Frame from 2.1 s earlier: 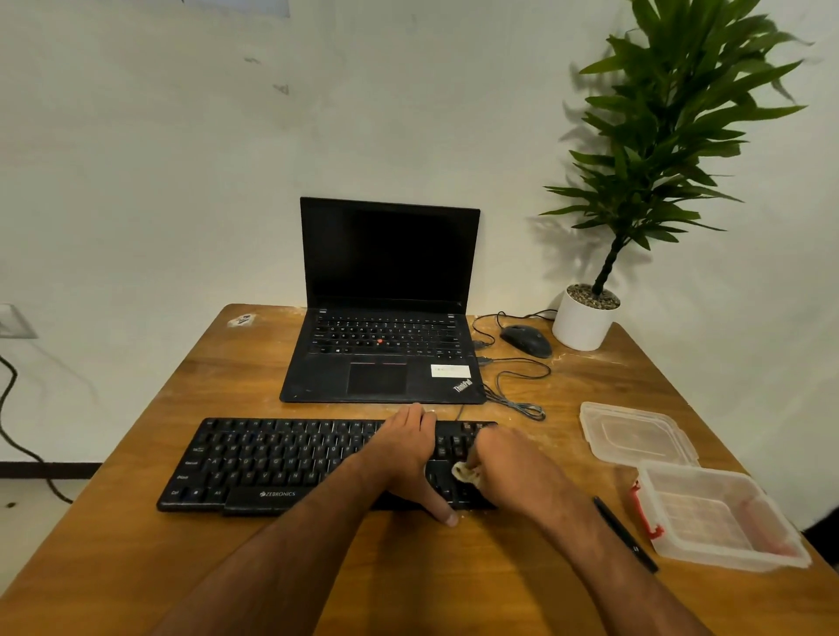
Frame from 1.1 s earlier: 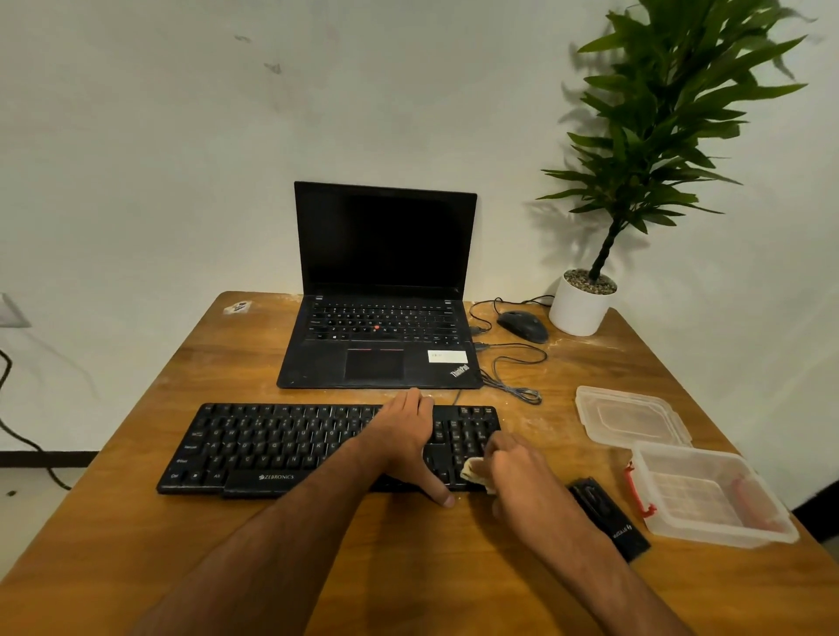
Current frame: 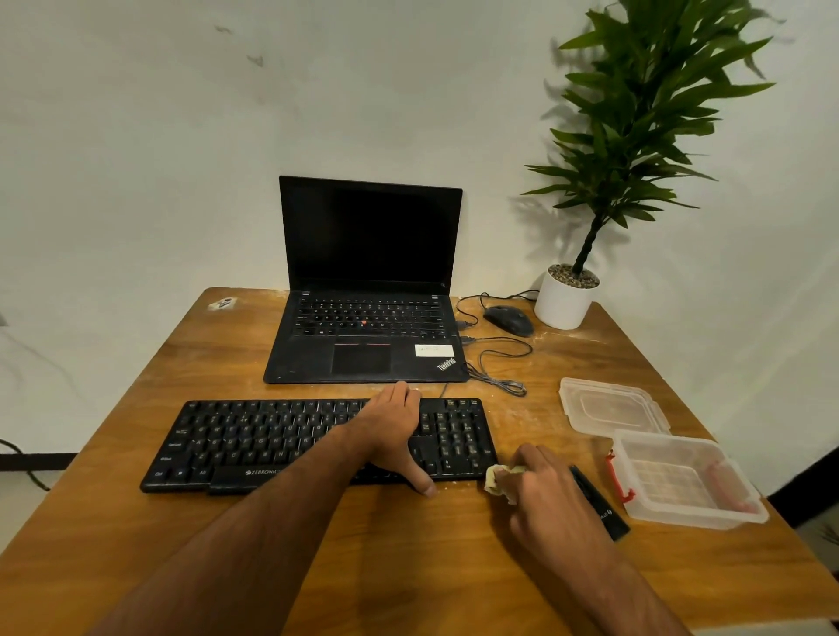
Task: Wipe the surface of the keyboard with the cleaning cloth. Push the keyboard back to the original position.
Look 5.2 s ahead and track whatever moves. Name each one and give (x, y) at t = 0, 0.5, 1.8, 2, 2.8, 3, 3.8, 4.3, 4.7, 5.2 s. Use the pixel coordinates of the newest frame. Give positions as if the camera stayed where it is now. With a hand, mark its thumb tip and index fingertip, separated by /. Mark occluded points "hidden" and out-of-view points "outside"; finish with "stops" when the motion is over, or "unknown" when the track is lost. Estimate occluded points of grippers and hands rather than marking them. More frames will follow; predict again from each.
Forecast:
black external keyboard: (319, 442) (320, 441) (317, 442) (319, 442) (324, 444) (323, 443) (335, 441) (356, 418) stops
yellow cleaning cloth: (499, 481) (466, 421) (456, 466) (510, 481) (551, 532) stops
left hand: (434, 490)/(420, 401) (435, 491)/(418, 403) (435, 491)/(420, 403) (434, 490)/(421, 403) (395, 427)/(375, 367) (308, 403)/(285, 364) (212, 431)/(195, 425) (241, 407)/(224, 400) (250, 408)/(227, 400) (253, 413)/(223, 402)
right hand: (504, 497)/(486, 464) (475, 431)/(468, 419) (462, 470)/(448, 451) (512, 484)/(501, 461) (466, 430)/(485, 398) (447, 416)/(478, 389) (451, 432)/(481, 412) (461, 407)/(478, 393) (462, 407)/(484, 393) (462, 408)/(487, 391)

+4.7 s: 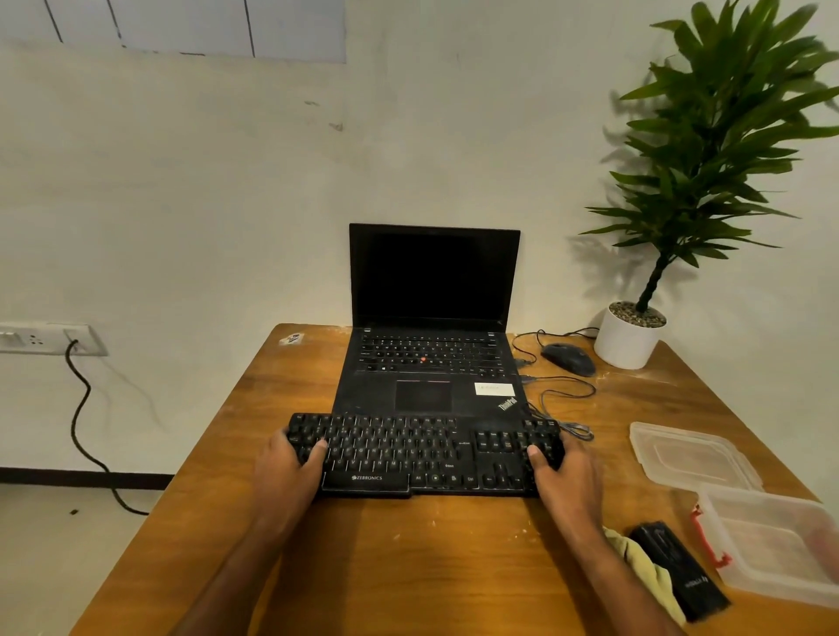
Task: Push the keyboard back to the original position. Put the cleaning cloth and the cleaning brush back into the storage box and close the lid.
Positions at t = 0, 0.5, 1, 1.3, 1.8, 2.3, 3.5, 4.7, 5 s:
yellow cleaning cloth: (646, 572) (646, 572) (646, 572) (646, 572) (681, 600) (719, 588) (726, 579) (697, 556) (692, 557)
left hand: (321, 442)/(299, 433) (324, 447)/(297, 435) (413, 428)/(376, 392) (522, 455)/(488, 406) (611, 539)/(618, 518) (675, 572)/(655, 529) (663, 543)/(629, 470) (632, 461)/(605, 462) (643, 519)/(586, 460)
right hand: (529, 450)/(550, 436) (528, 451)/(553, 434) (554, 468)/(578, 427) (609, 511)/(628, 465) (637, 587)/(647, 543) (667, 580)/(673, 546) (675, 531)/(666, 508) (733, 497)/(678, 499) (737, 501)/(688, 504)

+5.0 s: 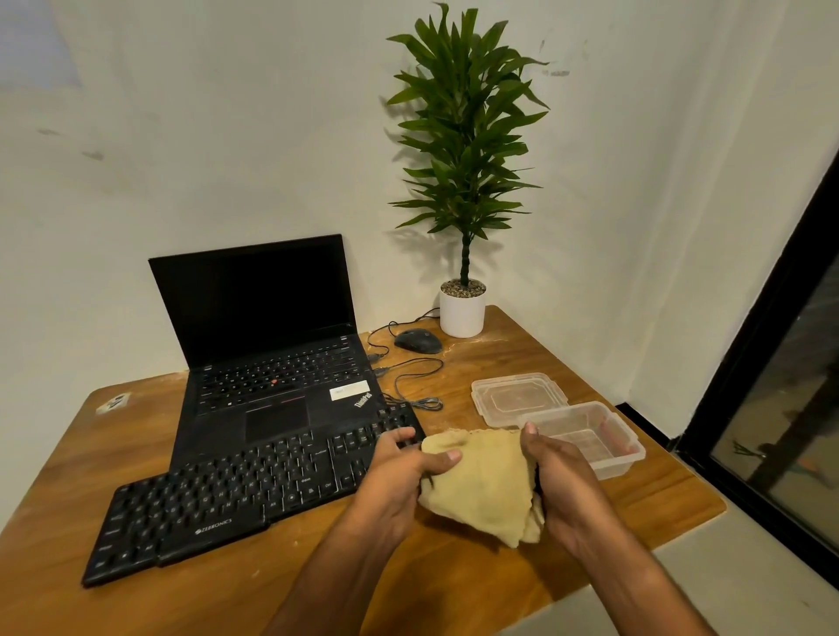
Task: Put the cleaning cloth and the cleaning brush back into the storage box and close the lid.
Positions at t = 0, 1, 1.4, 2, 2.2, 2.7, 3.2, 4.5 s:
yellow cleaning cloth: (481, 481) (546, 428) (586, 425) (584, 439) (575, 440) (584, 441) stops
black cleaning brush: (518, 493) (518, 493) (518, 493) (518, 493) (518, 493) (505, 478) (495, 485) (575, 439)
left hand: (461, 464)/(421, 429) (519, 421)/(497, 413) (552, 426)/(536, 402) (545, 435)/(544, 427) (549, 439)/(543, 434) (481, 480)/(491, 429) (483, 498)/(501, 463) (563, 453)/(546, 427)
right hand: (524, 422)/(496, 437) (557, 413)/(577, 411) (612, 409)/(605, 406) (588, 425)/(583, 414) (578, 433)/(577, 421) (496, 475)/(501, 464) (501, 512)/(496, 468) (581, 449)/(560, 423)

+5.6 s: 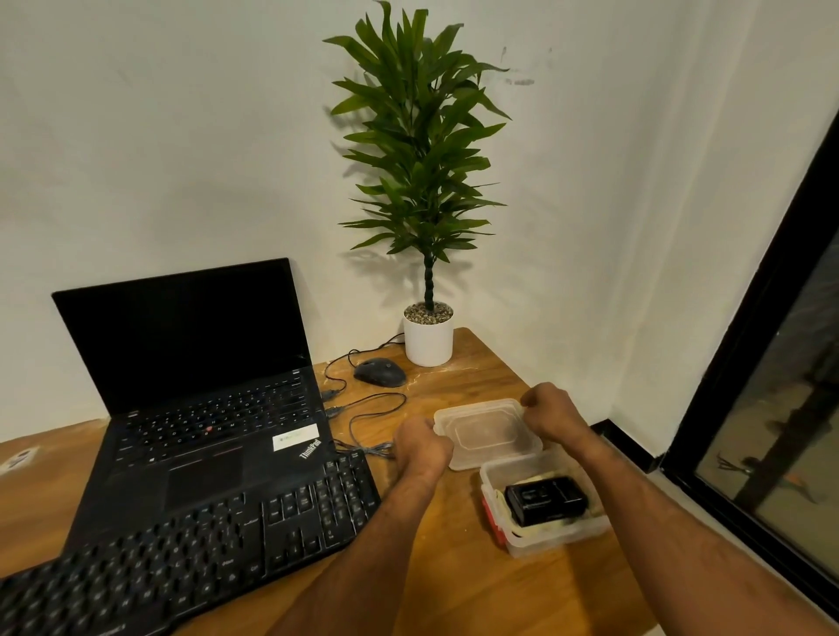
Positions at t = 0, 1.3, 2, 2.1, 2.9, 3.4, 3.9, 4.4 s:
clear storage box with red latches: (545, 504) (545, 504) (545, 504) (545, 504) (544, 526) (542, 525) (514, 519) (516, 519)
clear plastic lid: (486, 431) (541, 475) (546, 486) (545, 486) (532, 484) (526, 482) (513, 483) (515, 482)
left hand: (436, 441)/(443, 433) (491, 474)/(484, 500) (499, 491)/(486, 503) (494, 487)/(482, 500) (541, 491)/(512, 443) (544, 494)/(510, 443) (482, 481)/(461, 476) (488, 492)/(466, 479)
right hand: (532, 413)/(525, 405) (576, 451)/(587, 445) (590, 466)/(597, 472) (594, 472)/(603, 480) (573, 486)/(575, 490) (567, 478)/(579, 476) (521, 495)/(516, 441) (519, 498)/(514, 441)

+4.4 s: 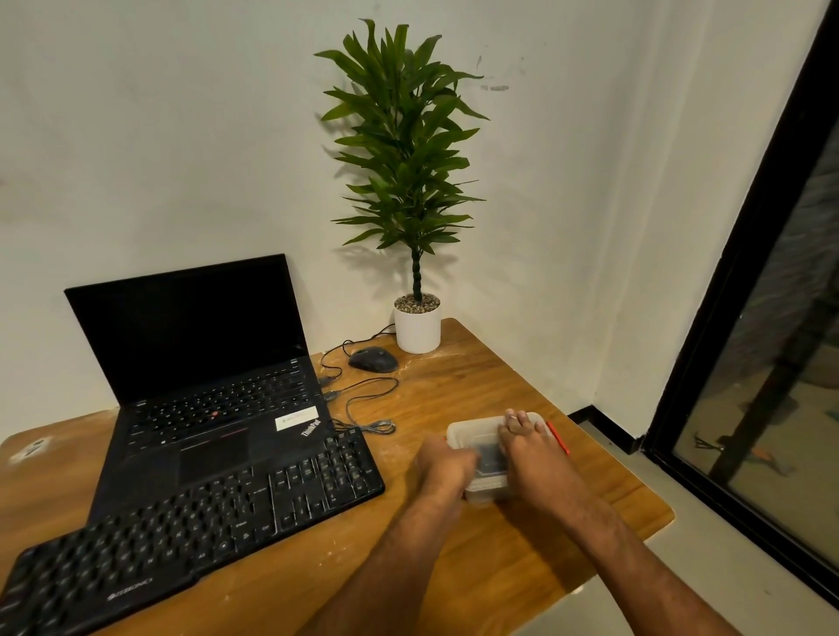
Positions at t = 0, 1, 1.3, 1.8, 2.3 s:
black cleaning brush: (490, 459) (508, 456) (495, 435) (447, 366) (442, 359)
clear storage box with red latches: (497, 472) (506, 468) (494, 446) (445, 371) (440, 362)
clear plastic lid: (498, 447) (503, 445) (490, 425) (444, 356) (440, 352)
left hand: (474, 457)/(454, 447) (480, 453)/(456, 444) (472, 440)/(437, 427) (432, 366)/(409, 361) (422, 360)/(398, 361)
right hand: (502, 461)/(497, 412) (537, 447)/(542, 439) (519, 423)/(525, 411) (468, 354)/(475, 346) (461, 347)/(467, 342)

